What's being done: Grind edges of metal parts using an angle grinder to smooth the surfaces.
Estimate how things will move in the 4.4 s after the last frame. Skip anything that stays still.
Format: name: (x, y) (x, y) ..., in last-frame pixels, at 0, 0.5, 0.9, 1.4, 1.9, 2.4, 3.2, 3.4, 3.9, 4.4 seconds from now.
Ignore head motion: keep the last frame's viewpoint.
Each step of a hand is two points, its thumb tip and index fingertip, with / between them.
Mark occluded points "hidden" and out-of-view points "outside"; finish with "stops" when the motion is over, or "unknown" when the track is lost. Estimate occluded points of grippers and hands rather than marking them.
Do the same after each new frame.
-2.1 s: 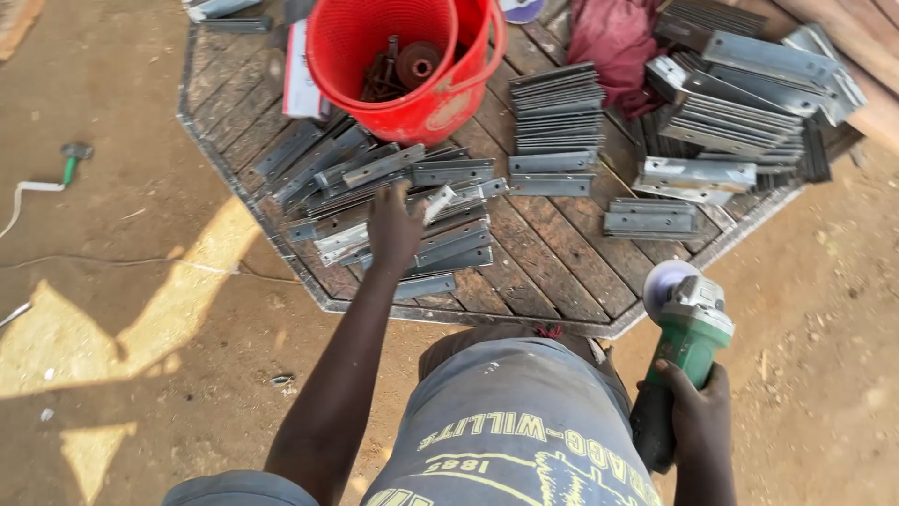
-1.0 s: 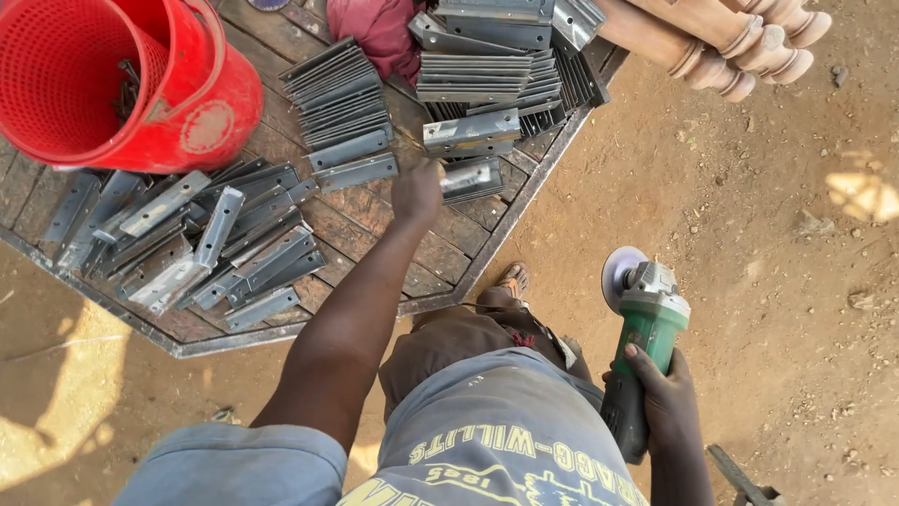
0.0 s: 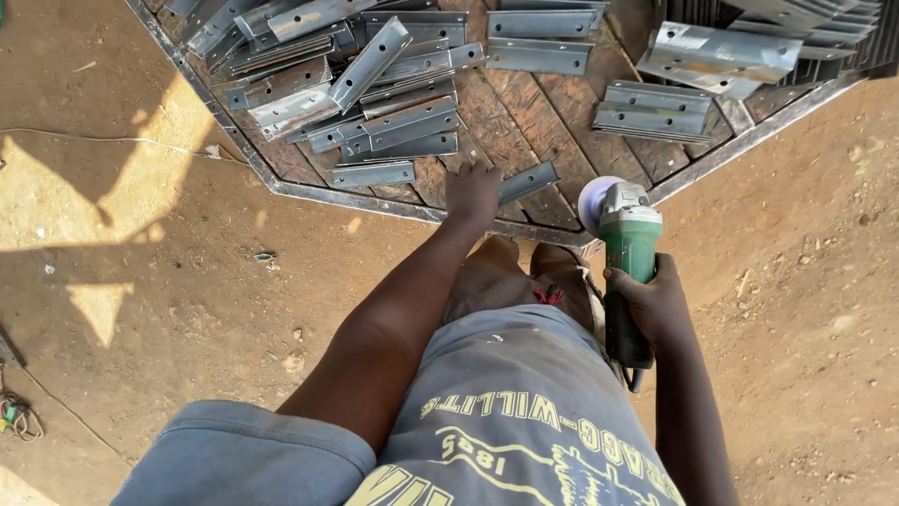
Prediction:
green angle grinder: (628, 260) (597, 256) (584, 244) (584, 228) (587, 236) (592, 259) (607, 260) (609, 265) (615, 272) (613, 277)
steel angle bracket with holes: (520, 186) (528, 204) (517, 182) (521, 182) (521, 179) (526, 178) (504, 174) (504, 176) (510, 166) (533, 169)
left hand: (497, 192)/(495, 177) (512, 209)/(508, 190) (488, 178)/(496, 173) (489, 184)/(496, 174) (487, 179)/(495, 178) (495, 171)/(495, 176) (499, 151)/(481, 162) (503, 168)/(481, 174) (512, 145)/(476, 154) (520, 144)/(520, 161)
right hand: (597, 270)/(633, 268) (567, 267)/(608, 265) (560, 259)/(598, 253) (564, 248)/(602, 238) (567, 254)/(604, 242) (570, 277)/(607, 269) (581, 279)/(619, 269) (583, 282)/(621, 275) (584, 284)/(625, 284) (586, 296)/(629, 283)

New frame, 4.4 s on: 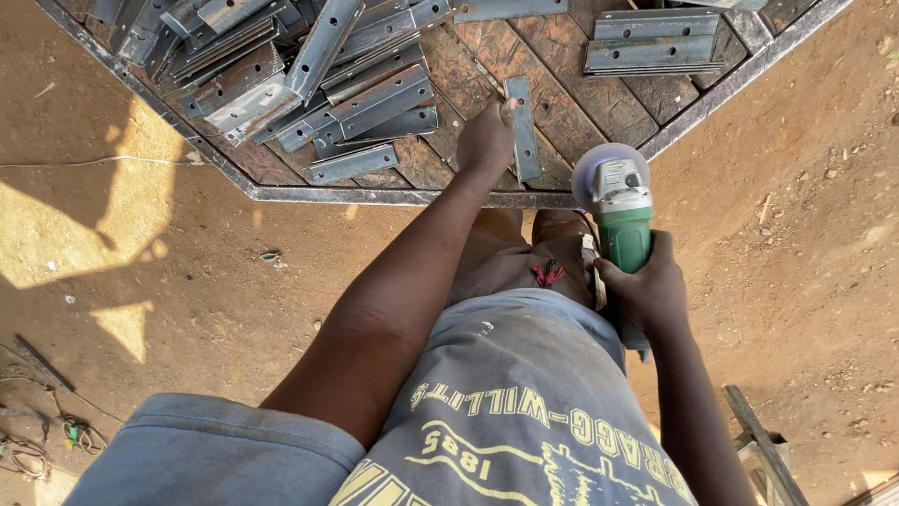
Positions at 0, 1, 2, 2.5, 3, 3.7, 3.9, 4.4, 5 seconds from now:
green angle grinder: (624, 239) (569, 222) (611, 233) (582, 174) (537, 139) (522, 124) (518, 118) (522, 120) (563, 128)
steel angle bracket with holes: (523, 129) (523, 126) (499, 133) (498, 123) (505, 124) (503, 123) (505, 121) (510, 123) (517, 119)
left hand: (504, 105)/(506, 123) (514, 114)/(512, 121) (490, 135)/(486, 149) (516, 160)/(509, 160) (522, 163)/(520, 165) (519, 166)/(519, 161) (514, 172)/(521, 161) (527, 161)/(522, 166) (537, 169)/(525, 162)
right hand: (596, 264)/(642, 242) (559, 258)/(595, 227) (587, 253)/(625, 239) (542, 183)/(575, 184) (502, 150)/(539, 142) (510, 135)/(522, 127) (502, 131)/(520, 125) (488, 134)/(533, 126) (556, 125)/(555, 150)

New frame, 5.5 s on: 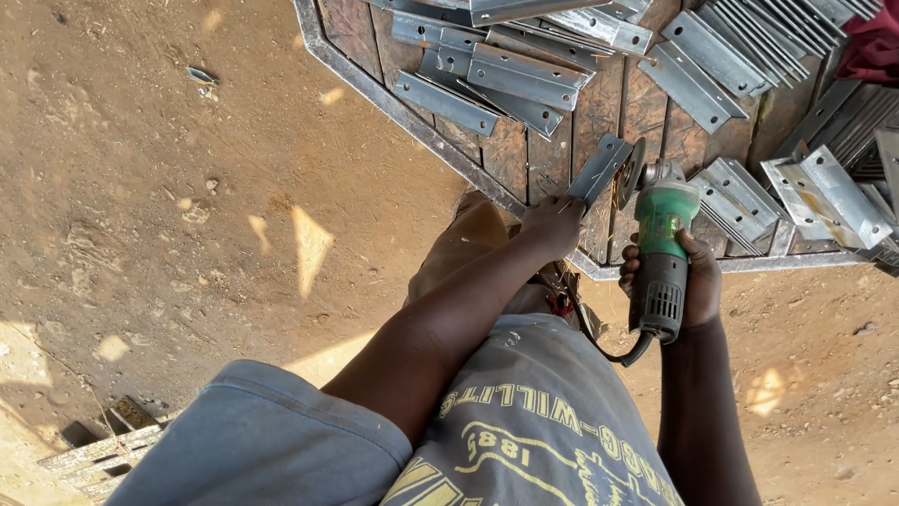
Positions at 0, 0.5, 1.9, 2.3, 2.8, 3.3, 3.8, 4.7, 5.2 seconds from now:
green angle grinder: (662, 235) (678, 207) (694, 232) (690, 247) (694, 340) (674, 349) (658, 280) (635, 246) (625, 238)
steel angle bracket with holes: (596, 174) (596, 174) (603, 180) (604, 180) (592, 187) (580, 194) (583, 192) (576, 203) (571, 205)
left hand: (583, 224)/(577, 210) (572, 226)/(578, 211) (572, 224)/(580, 208) (575, 226)/(577, 209) (613, 188)/(652, 179) (549, 190)/(559, 180) (553, 220)/(536, 215) (544, 224)/(536, 232) (543, 220)/(534, 231)
right hand: (678, 235)/(630, 238) (654, 216)/(700, 217) (691, 226)/(678, 249) (695, 240)/(669, 258) (699, 337)/(674, 342) (673, 347)/(662, 347) (644, 273)/(647, 273) (618, 233)/(625, 238) (616, 234)/(620, 232)

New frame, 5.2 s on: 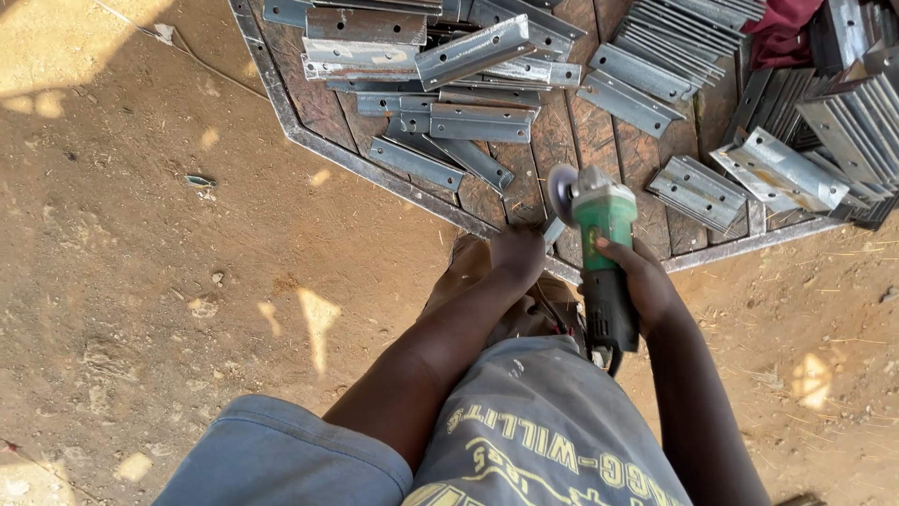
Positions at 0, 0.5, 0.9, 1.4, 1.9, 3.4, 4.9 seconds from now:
green angle grinder: (605, 245) (607, 263) (618, 265) (627, 251) (629, 238) (653, 306) (626, 277)
steel angle bracket with holes: (555, 228) (557, 224) (564, 218) (563, 217) (561, 220) (571, 205) (568, 202)
left hand: (532, 246)/(526, 258) (531, 244)/(525, 255) (532, 244)/(525, 252) (533, 245)/(527, 248) (534, 243)/(528, 245) (556, 235)/(546, 231) (555, 229)/(550, 221)
right hand: (595, 242)/(601, 240) (586, 262)/(599, 265) (624, 262)/(599, 273) (645, 248)/(600, 255) (603, 233)/(642, 234) (638, 298)/(641, 304) (611, 271)/(613, 274)

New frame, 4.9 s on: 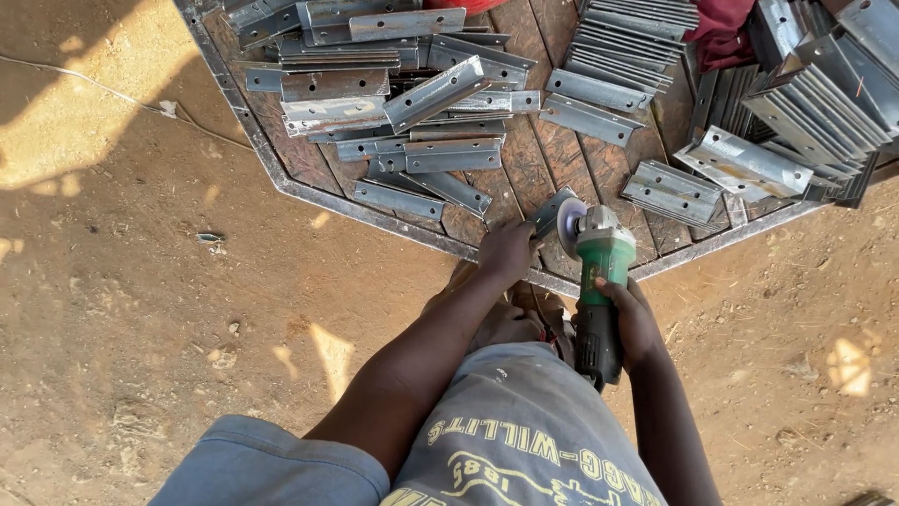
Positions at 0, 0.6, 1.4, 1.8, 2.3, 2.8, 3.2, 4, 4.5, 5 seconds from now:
green angle grinder: (601, 281) (608, 286) (622, 251) (632, 291) (622, 256) (621, 274) (627, 286) (649, 323) (664, 351) (617, 321)
steel angle bracket with holes: (548, 215) (551, 217) (551, 209) (555, 214) (556, 216) (552, 216) (550, 212) (547, 209) (556, 238) (541, 222)
left hand: (538, 242)/(534, 235) (537, 244)/(533, 240) (542, 238)/(533, 236) (547, 244)/(536, 241) (539, 245)/(537, 238) (537, 247)/(536, 240) (538, 241)/(530, 239) (560, 235)/(552, 243) (557, 207)/(566, 201) (519, 211)/(528, 202)
right hand: (584, 276)/(591, 279) (626, 290)/(585, 285) (596, 247)/(631, 260) (608, 287)/(645, 296) (598, 260)/(634, 262) (595, 277)/(630, 281) (627, 288)/(618, 299) (639, 316)/(642, 324) (661, 342)/(656, 350) (597, 335)/(617, 325)

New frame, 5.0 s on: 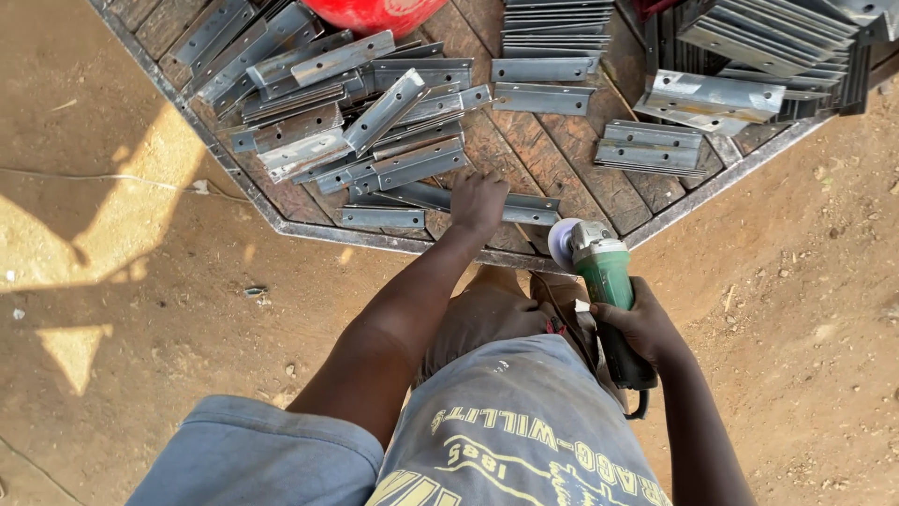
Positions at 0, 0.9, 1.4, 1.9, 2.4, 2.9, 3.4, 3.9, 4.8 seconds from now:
green angle grinder: (607, 288) (617, 293) (623, 286) (596, 252) (586, 241) (591, 243) (615, 269) (635, 291) (551, 222)
steel angle bracket with holes: (521, 208) (521, 202) (518, 198) (512, 196) (511, 194) (511, 194) (498, 208) (516, 196) (528, 212)
left hand: (498, 201)/(503, 191) (497, 195)/(499, 182) (516, 208)/(511, 208) (490, 201)/(490, 200) (492, 198)/(494, 198) (493, 198)/(491, 199) (492, 234)/(489, 221) (498, 196)/(500, 183) (512, 233)/(507, 234)
right hand: (586, 306)/(611, 292) (595, 320)/(628, 301) (599, 307)/(635, 289) (584, 285)/(617, 251) (581, 276)/(607, 242) (580, 277)/(610, 247) (595, 302)/(632, 276) (603, 316)/(648, 297) (515, 235)/(546, 232)

